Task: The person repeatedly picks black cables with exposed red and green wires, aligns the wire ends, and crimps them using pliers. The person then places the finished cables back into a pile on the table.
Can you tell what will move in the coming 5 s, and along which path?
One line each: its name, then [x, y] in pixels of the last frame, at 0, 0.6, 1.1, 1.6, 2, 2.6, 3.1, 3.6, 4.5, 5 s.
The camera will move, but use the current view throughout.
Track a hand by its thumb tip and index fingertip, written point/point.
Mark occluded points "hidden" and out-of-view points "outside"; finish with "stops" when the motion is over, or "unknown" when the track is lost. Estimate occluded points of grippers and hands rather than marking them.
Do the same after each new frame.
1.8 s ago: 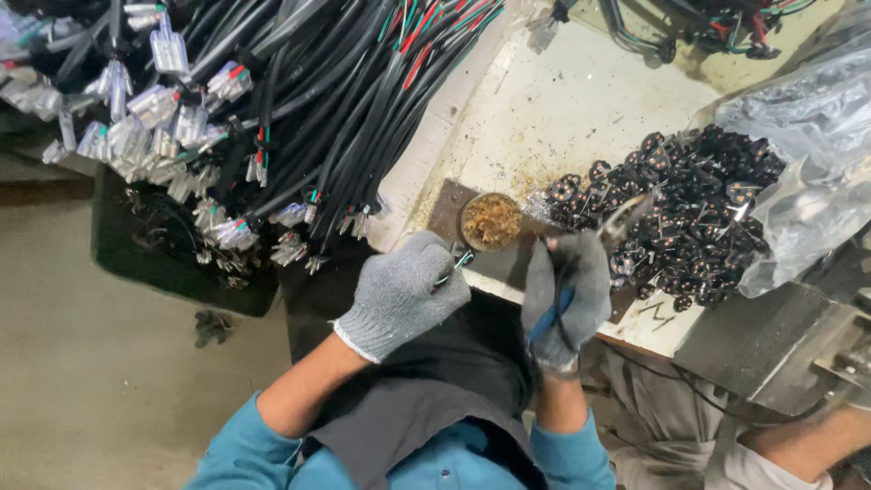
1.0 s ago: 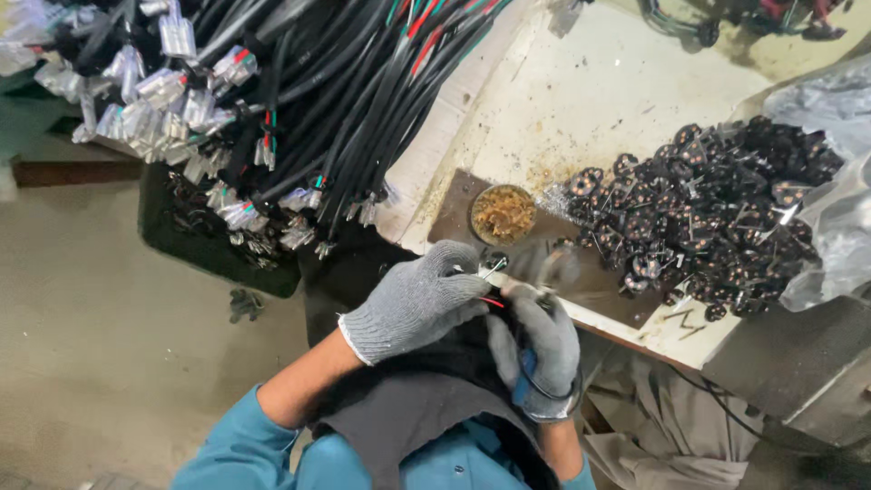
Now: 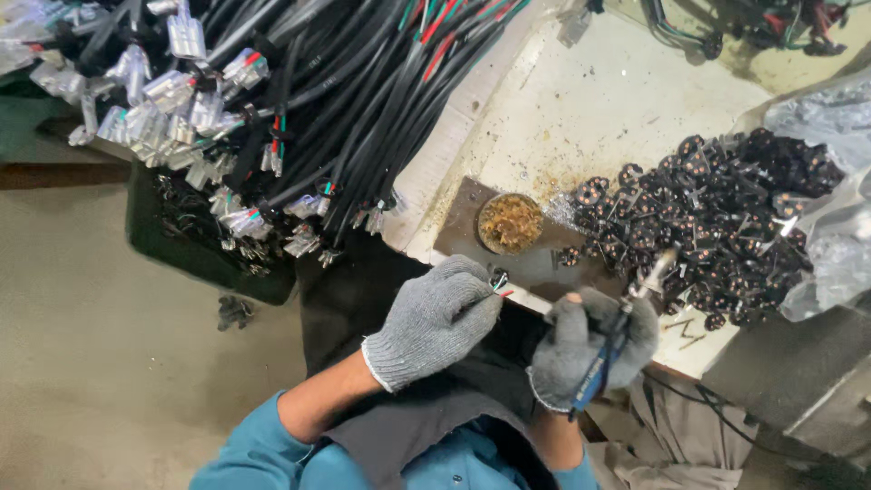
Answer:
blue-handled soldering iron: [615, 333] [569, 318] [529, 300] [516, 289] [529, 292] [555, 306] [552, 334] [557, 330] [564, 325] [545, 335]
black cable with red and green wires: [491, 290] [473, 257] [487, 259] [484, 246] [479, 254] [471, 261] [476, 261] stops
round black contact disc: [498, 276] [500, 263] [502, 253] [496, 251] stops
left hand: [498, 312]/[488, 299] [480, 257]/[465, 259] [483, 264]/[478, 258] [484, 255]/[479, 249] [490, 258]/[476, 253] [490, 263]/[476, 256] [496, 265]/[477, 255] [496, 259]/[477, 255] [500, 268]/[479, 262] [502, 268]/[482, 260]
right hand: [564, 308]/[632, 304] [534, 286]/[546, 283] [479, 279]/[523, 263] [496, 267]/[512, 253] [502, 262]/[512, 264] [540, 296]/[560, 273] [540, 319]/[540, 300] [537, 311]/[537, 297] [552, 314]/[549, 294] [530, 310]/[532, 300]

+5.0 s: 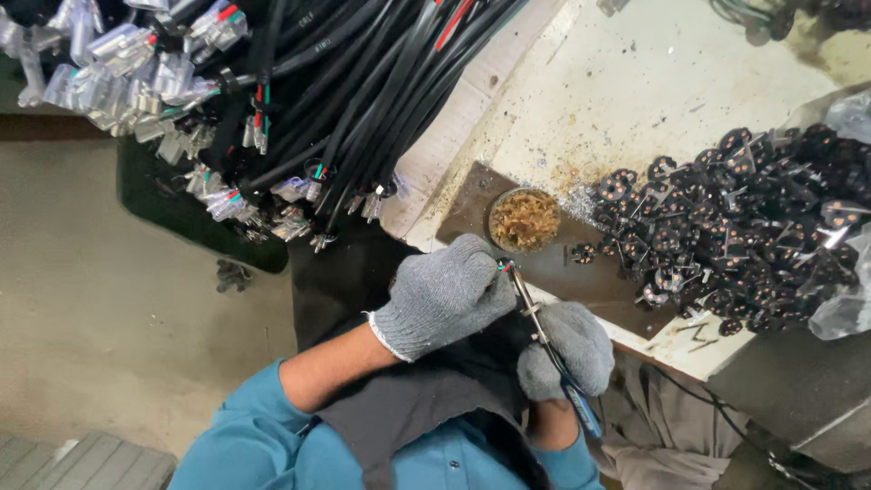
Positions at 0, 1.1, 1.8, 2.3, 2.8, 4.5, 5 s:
blue-handled soldering iron: [553, 354] [594, 327] [605, 312] [575, 295] [555, 295] [553, 281] [562, 295]
black cable with red and green wires: [491, 278] [489, 270] [495, 269] [460, 251] [475, 256] [568, 356] hidden
round black contact disc: [505, 264] [508, 261] [511, 258] [475, 235] [490, 242] hidden hidden
round black contact disc: [582, 253] [582, 253] [582, 253] [559, 254] [539, 255] [531, 255] [531, 255]
left hand: [513, 285]/[493, 277] [507, 270]/[488, 268] [505, 266]/[489, 268] [479, 245]/[456, 247] [487, 249]/[467, 253] [505, 326]/[549, 300] [518, 67]/outside
right hand: [539, 327]/[541, 315] [572, 313]/[568, 297] [598, 281]/[616, 266] [541, 256]/[568, 246] [538, 270]/[564, 260] [544, 259]/[563, 238] [546, 263]/[575, 261]

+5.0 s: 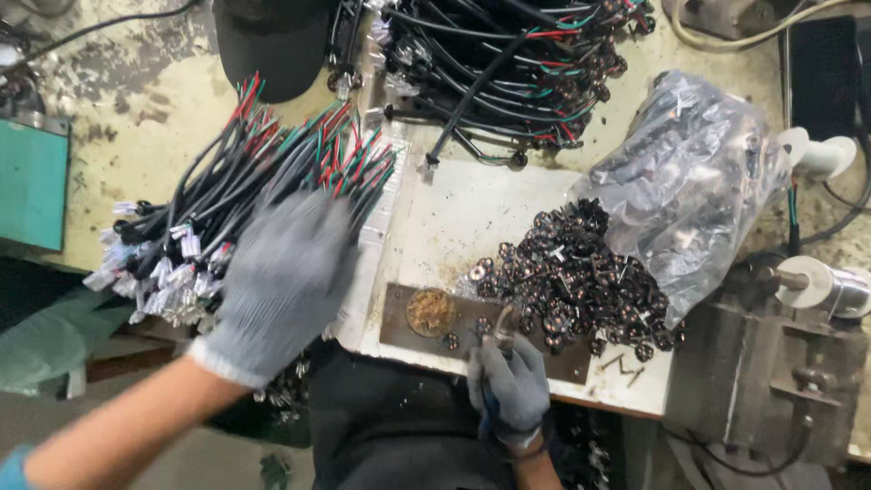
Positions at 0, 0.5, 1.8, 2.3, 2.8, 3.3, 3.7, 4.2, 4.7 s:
blue-handled soldering iron: [493, 370] [522, 373] [535, 405] [536, 407] [532, 402] [533, 393] [502, 427] [494, 377] [541, 409]
black cable with red and green wires: hidden [246, 233] [429, 402] [467, 399] [470, 397] [470, 392] [442, 391] [410, 352] [426, 377]
round black contact disc: [450, 340] [450, 340] [450, 340] [450, 340] [450, 340] [450, 340] [450, 340] [448, 346] [419, 348]
left hand: [369, 236]/[357, 198] [258, 245]/[248, 213] [430, 417]/[441, 409] [459, 404]/[459, 398] [459, 407]/[450, 395] [456, 399]/[453, 395] [436, 381]/[435, 376] [418, 347]/[415, 345] [438, 372]/[430, 366]
right hand: [477, 350]/[486, 339] [512, 367]/[519, 348] [508, 393]/[526, 365] [502, 402]/[540, 370] [490, 405]/[522, 370] [488, 397]/[527, 360] [471, 419]/[500, 387] [474, 360]/[477, 349] [523, 383]/[519, 371]

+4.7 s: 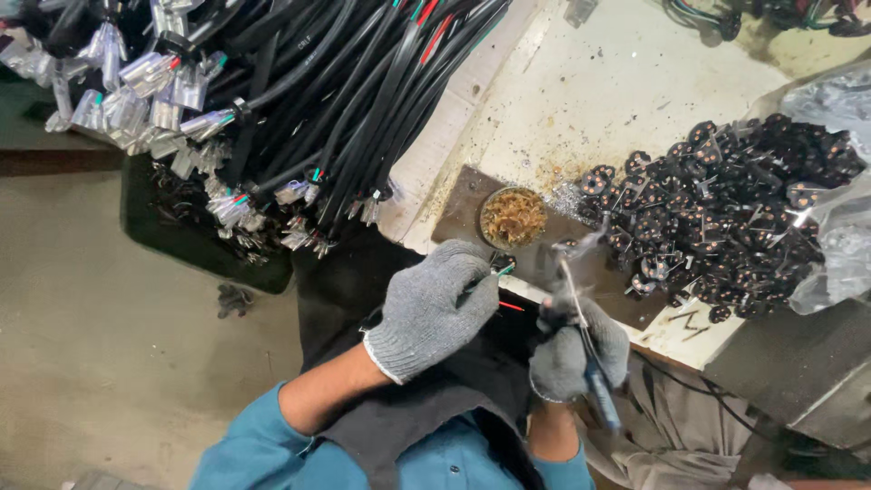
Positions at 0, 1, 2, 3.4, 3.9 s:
blue-handled soldering iron: [587, 340] [557, 349] [571, 343] [609, 338] [629, 334]
right hand: [575, 310]/[568, 294] [541, 330]/[543, 313] [554, 328]/[556, 307] [609, 329]/[602, 304] [605, 318]/[638, 305]

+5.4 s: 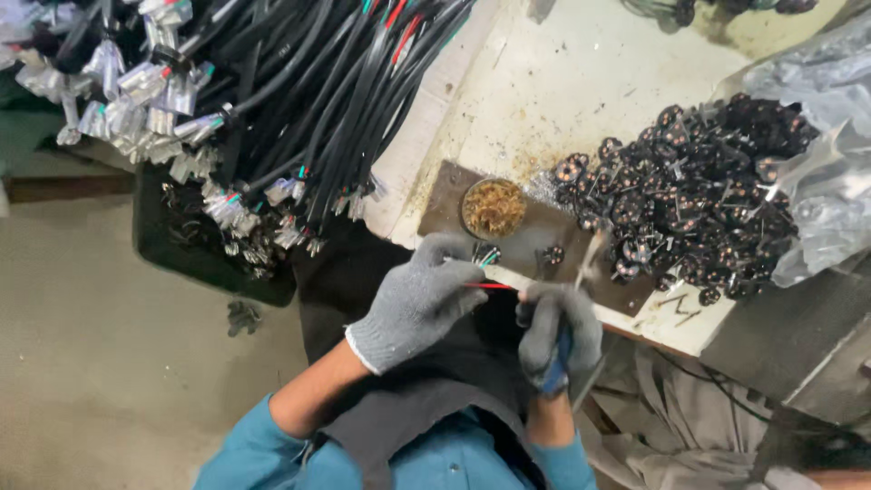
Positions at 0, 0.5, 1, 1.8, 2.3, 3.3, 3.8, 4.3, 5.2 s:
blue-handled soldering iron: [569, 316] [568, 327] [559, 332] [518, 299] [522, 304] [517, 298] [519, 295] [575, 331] [540, 335]
black cable with red and green wires: [470, 275] [502, 316] [494, 300] [467, 272] [469, 266] [460, 274] [462, 273] [469, 273] [470, 271]
round black contact disc: [486, 253] [511, 298] [504, 291] [482, 270] [483, 268] [480, 256] stops
left hand: [484, 298]/[478, 270] [501, 316]/[499, 308] [490, 322]/[492, 300] [466, 282]/[459, 269] [471, 269]/[464, 256] [490, 277]/[460, 273] [490, 277]/[464, 272] [486, 281]/[471, 264] [491, 277]/[470, 266]
right hand: [541, 295]/[546, 291] [515, 324]/[572, 301] [512, 315]/[564, 295] [473, 282]/[507, 265] [487, 279]/[503, 267] [493, 275]/[507, 268] [497, 272]/[521, 263] [548, 318]/[547, 293] [526, 313]/[527, 299]

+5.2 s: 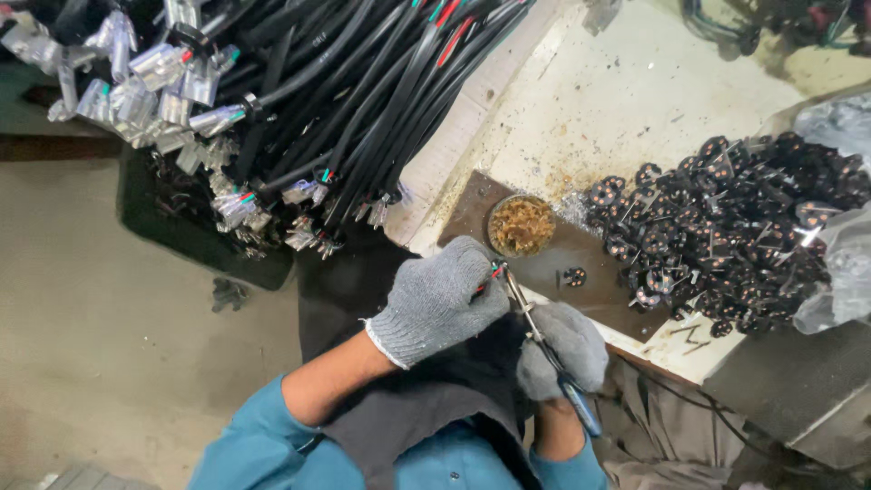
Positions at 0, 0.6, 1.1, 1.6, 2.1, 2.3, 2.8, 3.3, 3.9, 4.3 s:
blue-handled soldering iron: [548, 351] [574, 345] [562, 351] [542, 355] [545, 348] [552, 343] [559, 339] [591, 318] [552, 316] [581, 348]
round black contact disc: [574, 276] [574, 276] [574, 276] [574, 276] [574, 276] [574, 276] [574, 276] [574, 276] [531, 269] [530, 263]
right hand: [536, 327]/[537, 313] [553, 336]/[549, 311] [545, 334]/[549, 315] [531, 330]/[535, 316] [531, 326]/[531, 309] [529, 323]/[529, 308] [546, 322]/[543, 301] [591, 299]/[604, 279] [543, 286]/[571, 274] [589, 292]/[609, 286]

